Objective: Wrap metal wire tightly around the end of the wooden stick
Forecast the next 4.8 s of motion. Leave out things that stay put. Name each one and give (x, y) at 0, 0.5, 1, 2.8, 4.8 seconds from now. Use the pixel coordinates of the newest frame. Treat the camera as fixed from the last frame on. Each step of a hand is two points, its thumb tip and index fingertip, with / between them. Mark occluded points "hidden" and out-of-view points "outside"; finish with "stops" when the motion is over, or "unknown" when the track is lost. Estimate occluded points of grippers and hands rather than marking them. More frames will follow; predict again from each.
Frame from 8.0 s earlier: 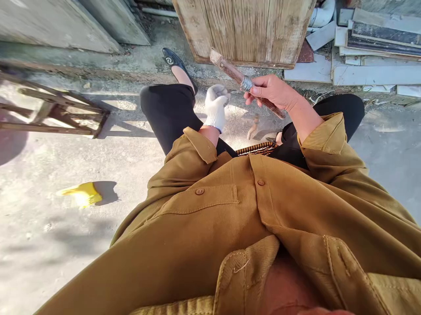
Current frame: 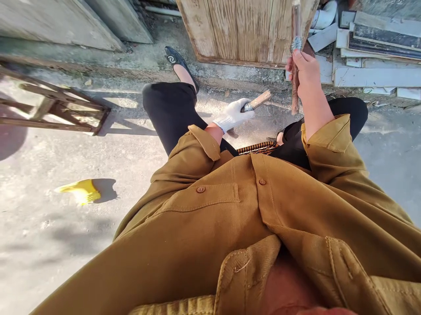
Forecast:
straight wooden stick with wire coil: (296, 53) (299, 39) (247, 91) (271, 72) outside
bent wooden stick with wire coil: (250, 106) (247, 120) (244, 135) hidden (234, 69)
right hand: (287, 48)/(293, 54) (289, 39)/(287, 41) (241, 97)/(252, 100) (273, 85)/(276, 89) outside/(264, 1)

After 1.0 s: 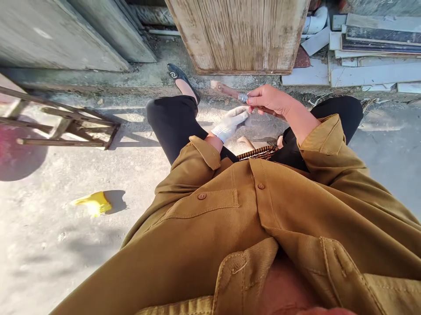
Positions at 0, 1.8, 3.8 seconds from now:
straight wooden stick with wire coil: (243, 98) (266, 78) outside
bent wooden stick with wire coil: (245, 140) hidden (231, 78)
right hand: (238, 104)/(249, 106) (269, 90)/(273, 93) (256, 4)/(253, 15)

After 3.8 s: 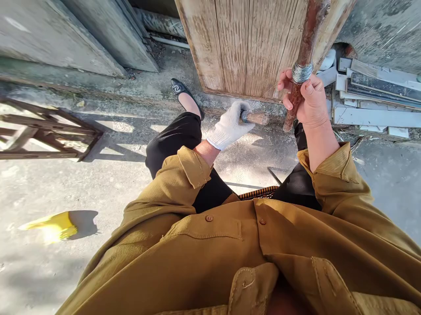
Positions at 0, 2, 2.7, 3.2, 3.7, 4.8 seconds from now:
straight wooden stick with wire coil: (303, 68) (288, 78) (251, 115) (258, 100) (267, 122) (273, 103)
bent wooden stick with wire coil: (247, 116) (251, 124) (242, 139) (251, 145) (255, 147) (236, 154)
left hand: (249, 125)/(249, 110) (252, 133)/(248, 133) (238, 118)/(233, 125) (257, 129)/(256, 132) (259, 132)/(253, 135) (256, 144)/(254, 146)
right hand: (299, 83)/(289, 81) (286, 72)/(283, 77) (247, 124)/(251, 126) (257, 105)/(263, 114) (265, 133)/(272, 137) (274, 110)/(275, 111)

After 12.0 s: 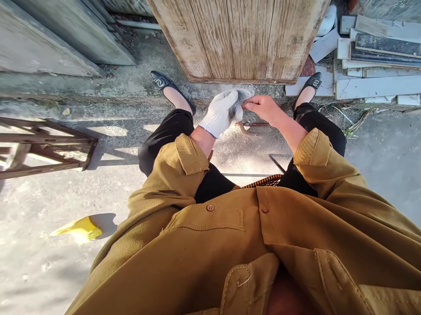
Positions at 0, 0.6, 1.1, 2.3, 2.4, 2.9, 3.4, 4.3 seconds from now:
left hand: (238, 85)/(245, 95) (220, 86)/(223, 89) (239, 104)/(244, 97) (238, 104)/(241, 102) (238, 104)/(241, 99) (241, 104)/(243, 105) (241, 111)/(243, 116) (239, 116)/(240, 118)
right hand: (238, 104)/(241, 107) (247, 100)/(247, 102) (244, 102)/(245, 106) (241, 103)/(246, 107) (241, 103)/(246, 106) (241, 103)/(246, 107) (246, 106)/(246, 108) (244, 109)/(244, 112)

